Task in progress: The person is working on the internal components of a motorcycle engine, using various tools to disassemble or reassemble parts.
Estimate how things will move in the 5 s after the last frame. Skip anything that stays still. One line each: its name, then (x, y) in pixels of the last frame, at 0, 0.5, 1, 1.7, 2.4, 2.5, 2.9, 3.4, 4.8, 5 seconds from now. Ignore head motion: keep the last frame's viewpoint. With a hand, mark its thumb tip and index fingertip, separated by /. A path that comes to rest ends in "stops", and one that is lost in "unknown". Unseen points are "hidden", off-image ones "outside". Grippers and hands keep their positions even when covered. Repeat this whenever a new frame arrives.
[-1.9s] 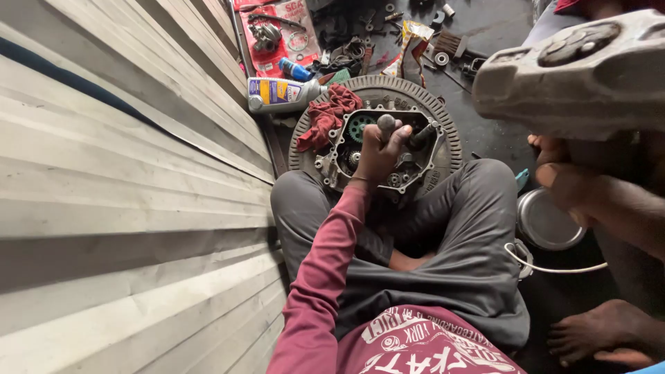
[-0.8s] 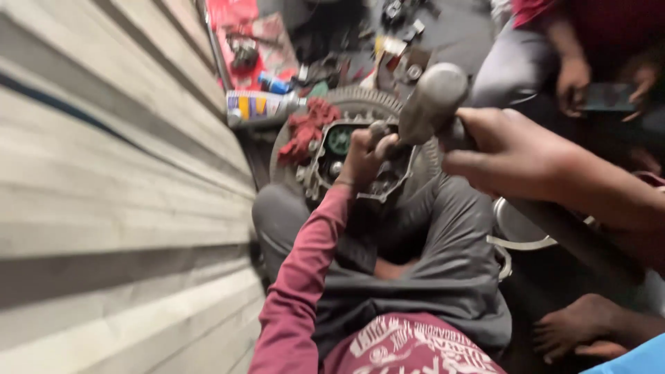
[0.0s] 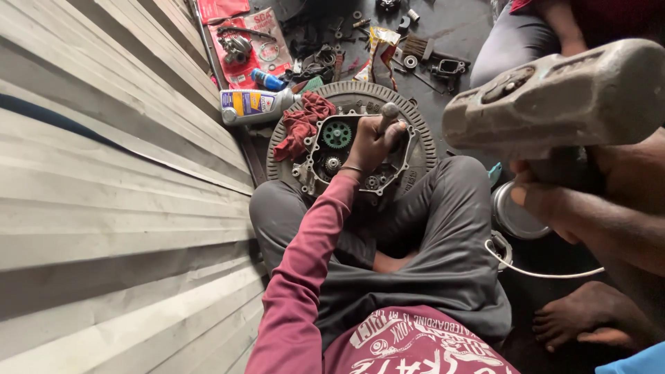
steel hammer with dark handle: (556, 119) (453, 112) (456, 116) (500, 240) (467, 200) (464, 185) (562, 134) (481, 191) (450, 133) (530, 106)
long steel bolt used as a punch: (384, 121) (390, 131) (390, 139) (326, 129) (384, 150) (394, 153) (403, 149) (407, 163) (396, 146) (400, 150)
left hand: (402, 123)/(391, 133) (412, 127)/(400, 131) (415, 135)/(404, 139) (359, 120)/(353, 116) (400, 144)/(385, 155) (406, 150)/(395, 155) (414, 148)/(401, 156) (406, 166)/(412, 164) (408, 145)/(416, 140) (417, 141)/(412, 147)
right hand: (520, 199)/(510, 168) (444, 152)/(448, 146) (460, 150)/(462, 153) (484, 267)/(487, 266) (453, 234)/(450, 227) (451, 219)/(449, 215) (500, 205)/(499, 195) (465, 233)/(479, 225) (447, 148)/(441, 134) (494, 156)/(488, 143)

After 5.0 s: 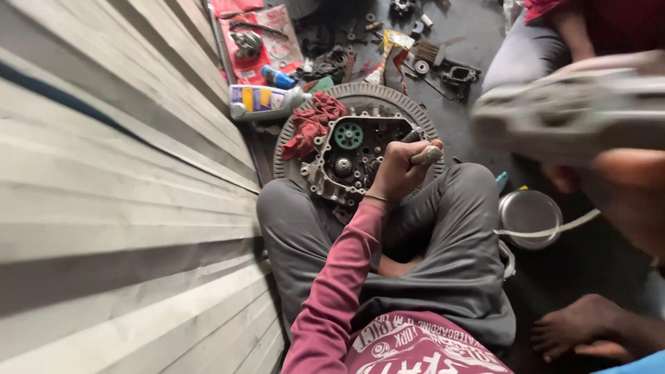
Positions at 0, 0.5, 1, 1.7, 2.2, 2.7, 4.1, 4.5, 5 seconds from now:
steel hammer with dark handle: (572, 119) (593, 172) (555, 186) (494, 113) (500, 101) (538, 153) (447, 104) (494, 140) (521, 154)
long steel bolt used as a punch: (421, 157) (386, 135) (403, 119) (424, 136) (432, 141) (375, 114) (398, 131) (351, 116) (384, 116)
left hand: (439, 149)/(433, 154) (412, 115)/(403, 141) (424, 113)/(404, 135) (440, 136)/(437, 140) (447, 141)/(438, 142) (400, 103)/(391, 130) (398, 132)/(403, 123) (376, 105)/(379, 118) (407, 107)/(392, 128)
right hand: (530, 171)/(521, 156) (592, 179)/(539, 173) (585, 195)/(570, 145) (527, 106)/(495, 89) (505, 108)/(504, 118) (572, 142)/(532, 120) (484, 181)/(469, 182) (511, 134)/(486, 116) (525, 152)/(497, 126)

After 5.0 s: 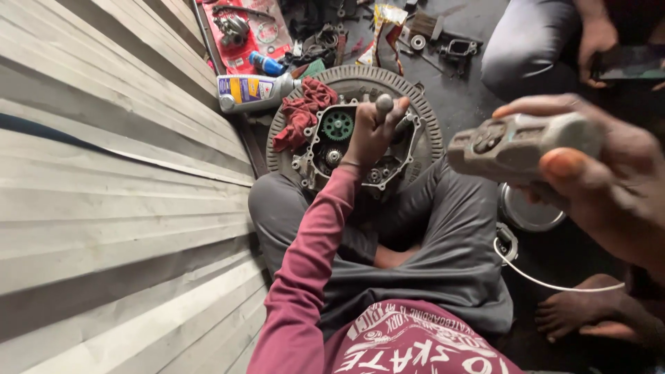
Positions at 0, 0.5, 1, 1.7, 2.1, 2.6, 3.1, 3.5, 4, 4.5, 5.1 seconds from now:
steel hammer with dark handle: (525, 153) (501, 114) (590, 181) (547, 180) (585, 203) (485, 124) (470, 223) (424, 213) (412, 331) (432, 248) (432, 250)
long steel bolt used as a punch: (381, 112) (417, 142) (407, 127) (406, 140) (382, 149) (395, 154) (285, 199) (325, 264) (303, 245) (315, 233) (319, 218)
left hand: (405, 102)/(389, 124) (438, 131)/(429, 142) (431, 123)/(408, 140) (431, 135)/(413, 151) (407, 136)/(392, 157) (409, 149)/(395, 160) (260, 179)/(277, 197) (311, 249)/(318, 272) (268, 231)/(288, 253) (287, 212)/(299, 234) (309, 206)/(315, 219)
right hand: (530, 151)/(499, 122) (494, 136)/(490, 112) (628, 188)/(567, 140) (556, 185)/(518, 160) (629, 205)/(555, 155) (503, 147)/(489, 122) (464, 237)/(457, 207) (405, 223)/(430, 189) (407, 365)/(397, 304) (421, 268)/(416, 224) (421, 262)/(410, 241)

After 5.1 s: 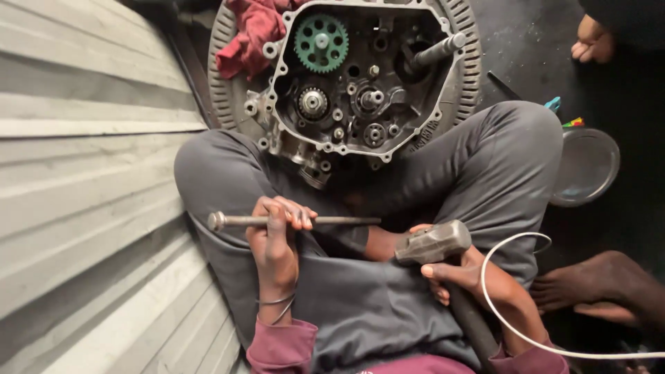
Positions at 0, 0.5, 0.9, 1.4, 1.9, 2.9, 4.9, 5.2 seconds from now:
steel hammer with dark handle: (442, 255) (440, 242) (436, 240) (436, 245) (461, 258) (664, 136) hidden (629, 134)
long steel bolt used as a punch: (293, 221) (344, 215) (357, 184) (421, 133) (443, 107) (438, 118) (435, 52) (317, 86)
left hand: (278, 205)/(287, 220) (373, 206)/(368, 215) (330, 233)/(326, 246) (497, 96)/(428, 134) (506, 81)/(444, 118) (487, 116)/(462, 128) (456, 46)/(452, 51) (387, 65)/(406, 48)
right hand: (426, 271)/(414, 233) (426, 262)/(412, 224) (424, 259)/(411, 219) (421, 262)/(410, 224) (456, 276)/(440, 224) (603, 216)/(576, 167) unknown

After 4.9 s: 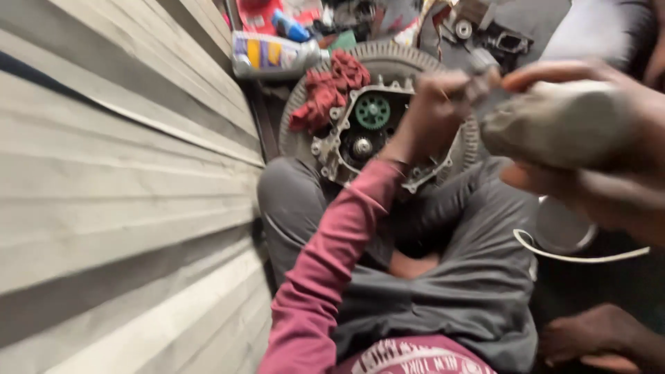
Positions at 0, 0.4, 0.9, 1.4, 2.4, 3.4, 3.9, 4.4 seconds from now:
steel hammer with dark handle: hidden (628, 198) (619, 227) (559, 167) (570, 269) outside outside outside
long steel bolt used as a punch: (462, 91) (402, 89) (394, 128) (441, 150) (379, 118) outside outside (540, 360)
left hand: (476, 88)/(473, 91) (445, 75)/(452, 72) (427, 110)/(407, 135) (464, 143)/(455, 148) (413, 109)/(424, 106) (477, 303)/(491, 271) (458, 256)/(463, 248) outside

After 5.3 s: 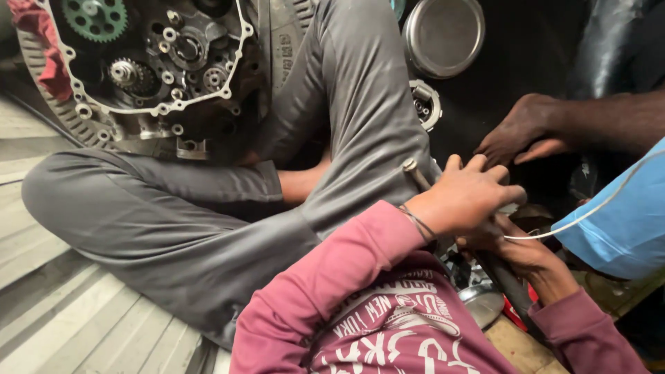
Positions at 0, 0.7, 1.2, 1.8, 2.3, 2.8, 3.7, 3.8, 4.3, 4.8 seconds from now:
steel hammer with dark handle: (501, 272) (482, 240) (446, 116) (454, 99) (438, 96) hidden hidden hidden hidden hidden
long steel bolt used as a punch: (431, 189) (468, 196) (455, 104) hidden hidden hidden hidden hidden hidden hidden
left hand: (497, 235)/(516, 205) (418, 100)/(415, 92) (375, 151)/(371, 128) (279, 173)/(274, 163) (80, 117)/(54, 108) (59, 56)/(66, 57) (136, 93)/(104, 65) (139, 95)/(105, 67) (147, 90)/(107, 73) (146, 92)/(95, 69)
right hand: (469, 246)/(463, 221) (464, 232)/(461, 202) (437, 122)/(438, 121) (449, 99)/(466, 90) (488, 68)/(486, 67) outside outside outside outside outside

